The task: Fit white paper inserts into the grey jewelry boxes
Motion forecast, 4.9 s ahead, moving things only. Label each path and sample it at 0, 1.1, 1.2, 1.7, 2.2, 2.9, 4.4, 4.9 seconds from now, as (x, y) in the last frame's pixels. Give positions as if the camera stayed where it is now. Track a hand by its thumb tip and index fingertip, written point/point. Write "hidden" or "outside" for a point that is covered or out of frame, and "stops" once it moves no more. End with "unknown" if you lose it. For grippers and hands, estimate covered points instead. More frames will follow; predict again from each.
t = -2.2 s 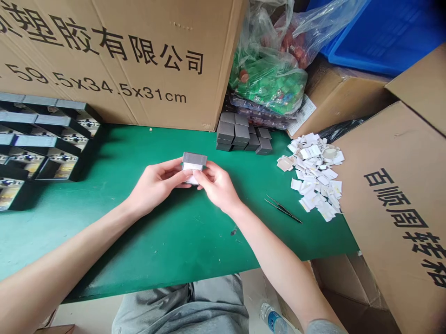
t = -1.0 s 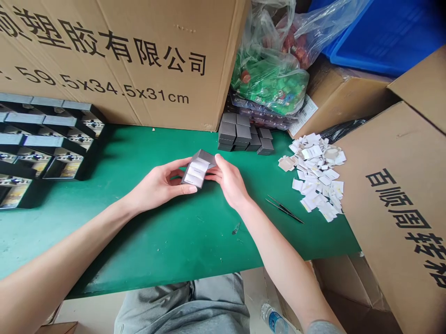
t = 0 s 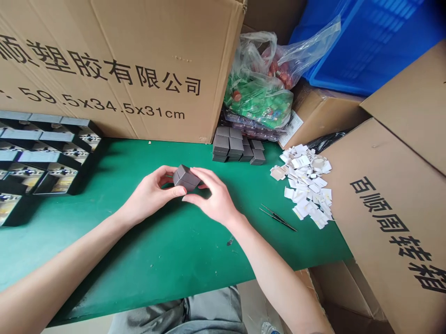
grey jewelry box: (187, 179) (248, 140) stops
grey jewelry box: (6, 201) (6, 201) (6, 201) (6, 201) outside (156, 184) (181, 179) (181, 179)
white paper insert: hidden hidden hidden hidden hidden hidden (303, 199) (267, 174)
left hand: (193, 189)/(184, 176) (192, 186)/(191, 188) (192, 186)/(191, 188) (190, 187)/(192, 191) (175, 180)/(182, 182) unknown
right hand: (181, 196)/(186, 170) (251, 146)/(247, 137) (250, 143)/(245, 134) (218, 178)/(207, 187) outside (143, 212)/(145, 216) (293, 202)/(295, 192) (269, 175)/(263, 173)

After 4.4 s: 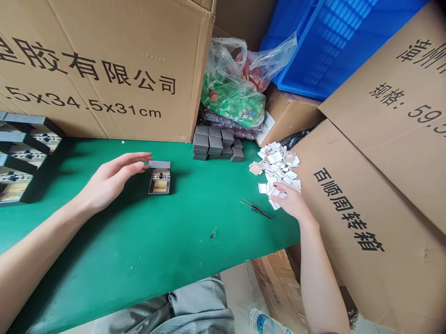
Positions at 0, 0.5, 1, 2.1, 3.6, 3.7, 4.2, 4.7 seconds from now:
white paper insert: (277, 192) (244, 171) (178, 181) (175, 172) (160, 179) (160, 179) (161, 178) (151, 173)
left hand: (140, 165)/(152, 157) (144, 163)/(153, 162) (142, 163)/(152, 162) (161, 190)/(157, 164) (162, 194)/(156, 157) (162, 194)/(157, 158) (162, 192)/(161, 164) (150, 177)/(152, 164)
right hand: (269, 195)/(270, 186) (245, 172)/(240, 170) (177, 181)/(181, 177) (175, 174)/(179, 176) (166, 191)/(154, 185) (165, 191)/(154, 185) (166, 189)/(154, 182) (149, 199)/(149, 180)

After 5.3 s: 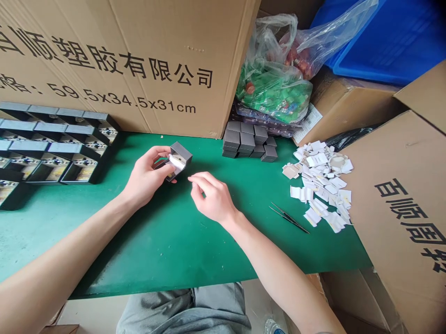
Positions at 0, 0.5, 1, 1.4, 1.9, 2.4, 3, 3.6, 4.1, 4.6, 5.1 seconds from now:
grey jewelry box: (178, 161) (182, 163) (184, 166) (185, 168) (191, 175) (195, 176) (196, 170) (196, 171) (196, 172) stops
white paper insert: (176, 164) (177, 165) (178, 166) (177, 168) (187, 173) (195, 175) (196, 170) (197, 173) (198, 175) stops
left hand: (181, 168)/(175, 154) (183, 171)/(179, 157) (176, 170)/(181, 157) (175, 168)/(181, 158) (184, 174)/(190, 166) (198, 180)/(196, 169) (203, 185)/(195, 158) (205, 193)/(195, 163) (206, 194)/(197, 164) stops
right hand: (196, 184)/(186, 181) (200, 179)/(192, 178) (201, 180)/(192, 179) (202, 176)/(203, 165) (193, 180)/(197, 156) (206, 173)/(204, 156) (199, 172)/(201, 167) (197, 173)/(197, 171) (198, 176)/(201, 175) (199, 177)/(200, 181) (199, 178)/(199, 180)

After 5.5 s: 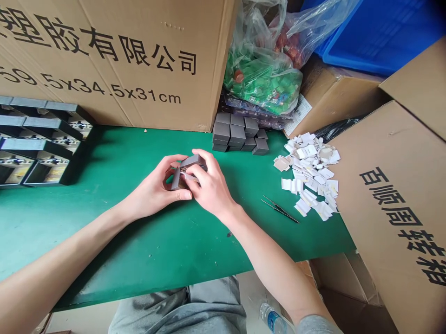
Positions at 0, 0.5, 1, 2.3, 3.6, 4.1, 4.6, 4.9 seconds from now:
grey jewelry box: (185, 171) (185, 172) (189, 171) (188, 176) (189, 172) (193, 174) (194, 175) (185, 169)
left hand: (194, 195)/(187, 160) (194, 195)/(188, 162) (192, 185)/(190, 161) (190, 180)/(186, 166) (185, 180)/(186, 164) (182, 183)/(190, 164) (182, 183)/(188, 164) (179, 179)/(182, 159)
right hand: (186, 174)/(187, 178) (186, 175)/(187, 179) (190, 175)/(187, 178) (190, 170)/(190, 152) (187, 175)/(188, 179) (187, 178)/(191, 176) (187, 178)/(196, 182) (182, 174)/(187, 175)

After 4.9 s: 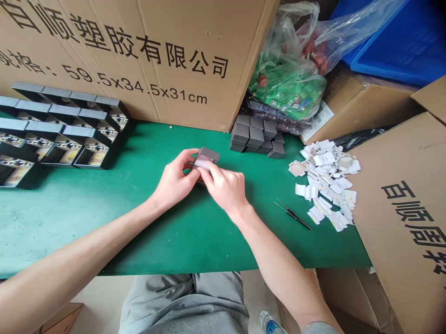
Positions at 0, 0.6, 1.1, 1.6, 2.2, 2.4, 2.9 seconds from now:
grey jewelry box: (206, 162) (206, 168) (211, 172) (207, 170) (198, 166) (198, 167) (196, 169)
left hand: (200, 171)/(203, 153) (205, 164)/(202, 160) (204, 172)/(210, 169) (204, 168)/(207, 165) (202, 162)/(199, 159) (205, 164)/(199, 161) (209, 173)/(207, 163)
right hand: (203, 167)/(206, 168) (207, 162)/(205, 162) (211, 167)/(212, 165) (208, 168)/(211, 159) (198, 173)/(203, 152) stops

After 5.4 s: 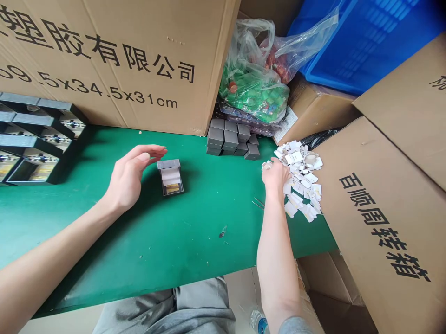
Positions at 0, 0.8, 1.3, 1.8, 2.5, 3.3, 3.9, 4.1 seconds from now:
white paper insert: (268, 167) (193, 172) (191, 174) (191, 172) (186, 173) (180, 171) stops
left hand: (149, 154)/(162, 154) (176, 185)/(179, 173) (183, 186)/(187, 166) (177, 180)/(185, 169) (170, 174)/(180, 172) (188, 188)/(178, 156) (182, 185)/(186, 166) (184, 188)/(188, 171)
right hand: (272, 168)/(270, 160) (198, 179)/(202, 152) (191, 188)/(189, 156) (190, 178)/(194, 169) (185, 178)/(195, 173) (185, 174)/(185, 182) (184, 177)/(187, 166) (187, 176)/(186, 175)

